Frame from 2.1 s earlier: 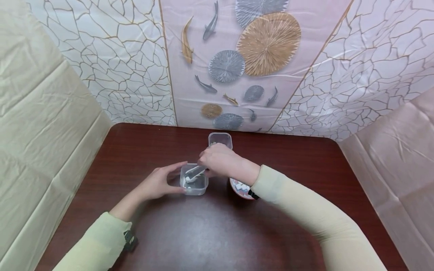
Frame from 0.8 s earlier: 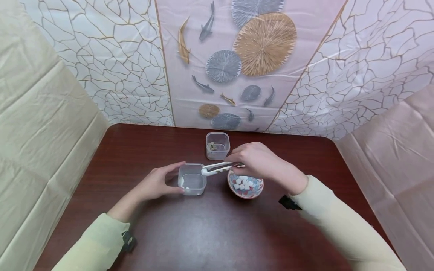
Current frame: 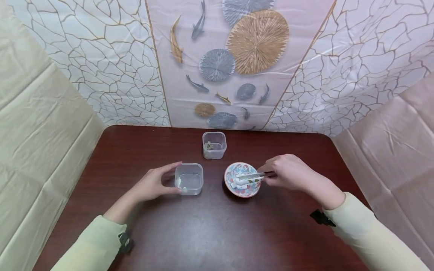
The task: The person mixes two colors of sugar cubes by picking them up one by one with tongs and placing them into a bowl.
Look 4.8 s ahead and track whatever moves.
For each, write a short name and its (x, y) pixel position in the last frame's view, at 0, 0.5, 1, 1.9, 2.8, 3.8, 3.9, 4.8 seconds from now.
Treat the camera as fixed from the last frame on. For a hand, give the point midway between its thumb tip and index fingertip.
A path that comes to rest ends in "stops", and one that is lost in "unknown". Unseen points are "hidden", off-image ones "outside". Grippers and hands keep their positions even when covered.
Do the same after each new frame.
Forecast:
white-tipped metal tongs: (253, 178) (253, 177) (229, 167) (193, 176) (191, 175) (211, 165) (215, 165) (254, 170)
white sugar cube: hidden hidden hidden hidden (182, 182) (196, 171) (200, 169) (236, 174)
right hand: (266, 176) (266, 175) (239, 166) (211, 172) (207, 171) (226, 162) (231, 162) (268, 170)

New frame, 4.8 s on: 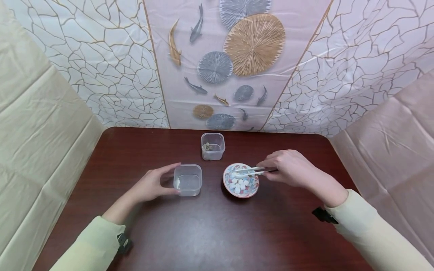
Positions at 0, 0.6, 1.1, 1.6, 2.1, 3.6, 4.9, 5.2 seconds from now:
white-tipped metal tongs: (252, 171) (259, 181) (248, 176) (216, 171) (193, 176) (191, 174) (257, 168) (262, 172)
white sugar cube: hidden hidden hidden hidden hidden (181, 179) (240, 169) (245, 174)
right hand: (265, 170) (272, 180) (259, 174) (226, 168) (209, 172) (207, 171) (269, 168) (274, 172)

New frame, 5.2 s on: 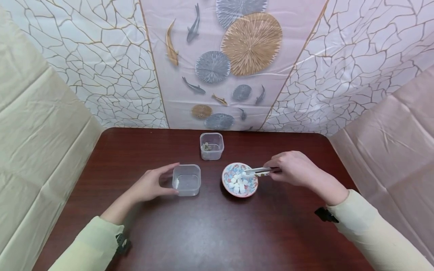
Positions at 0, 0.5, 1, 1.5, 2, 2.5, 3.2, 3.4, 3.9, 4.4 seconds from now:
white-tipped metal tongs: (260, 172) (260, 174) (253, 168) (243, 157) (228, 147) (223, 144) (218, 143) (217, 143) (215, 142) (213, 143)
left hand: (183, 177) (184, 177) (182, 177) (179, 161) (194, 146) (205, 143) (210, 143) stops
right hand: (273, 172) (274, 175) (265, 167) (255, 155) (241, 146) (235, 142) (230, 141) (230, 143) (229, 141) (226, 141)

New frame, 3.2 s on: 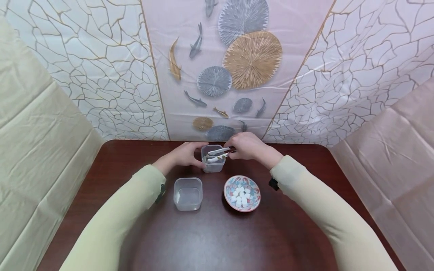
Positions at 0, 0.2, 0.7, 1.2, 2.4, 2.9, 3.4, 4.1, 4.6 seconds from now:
white-tipped metal tongs: (220, 154) (219, 153) (216, 153) (214, 154) (221, 152) (237, 157) (251, 174) (248, 182) (243, 164)
brown sugar cube: hidden hidden hidden hidden (208, 156) (222, 160) (234, 178) (231, 189) (231, 189)
right hand: (232, 152) (232, 153) (230, 152) (227, 152) (235, 150) (250, 155) (265, 174) (263, 180) (256, 162)

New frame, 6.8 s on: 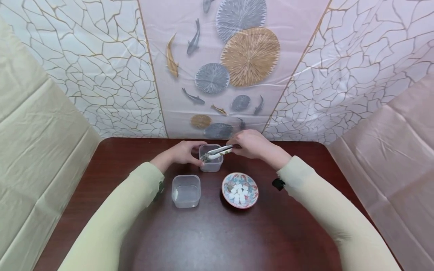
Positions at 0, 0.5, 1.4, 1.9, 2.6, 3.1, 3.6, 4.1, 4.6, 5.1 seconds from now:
white-tipped metal tongs: (222, 151) (240, 162) (251, 178) (246, 167) (224, 151) (214, 154) stops
brown sugar cube: (208, 156) (225, 165) (234, 182) stops
right hand: (235, 149) (254, 159) (265, 174) (258, 165) (236, 148) (227, 152) (225, 152) (223, 153) (226, 153) (228, 151)

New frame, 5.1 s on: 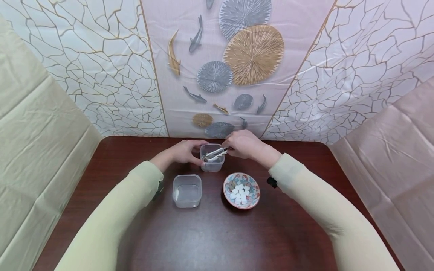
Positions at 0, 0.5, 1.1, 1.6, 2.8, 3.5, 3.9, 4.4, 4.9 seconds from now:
white-tipped metal tongs: (217, 154) (229, 150) (251, 164) (252, 175) (228, 151) (216, 154) stops
brown sugar cube: (207, 157) (215, 154) (234, 167) (237, 180) stops
right hand: (230, 150) (242, 148) (264, 162) (267, 172) (240, 149) (228, 151) stops

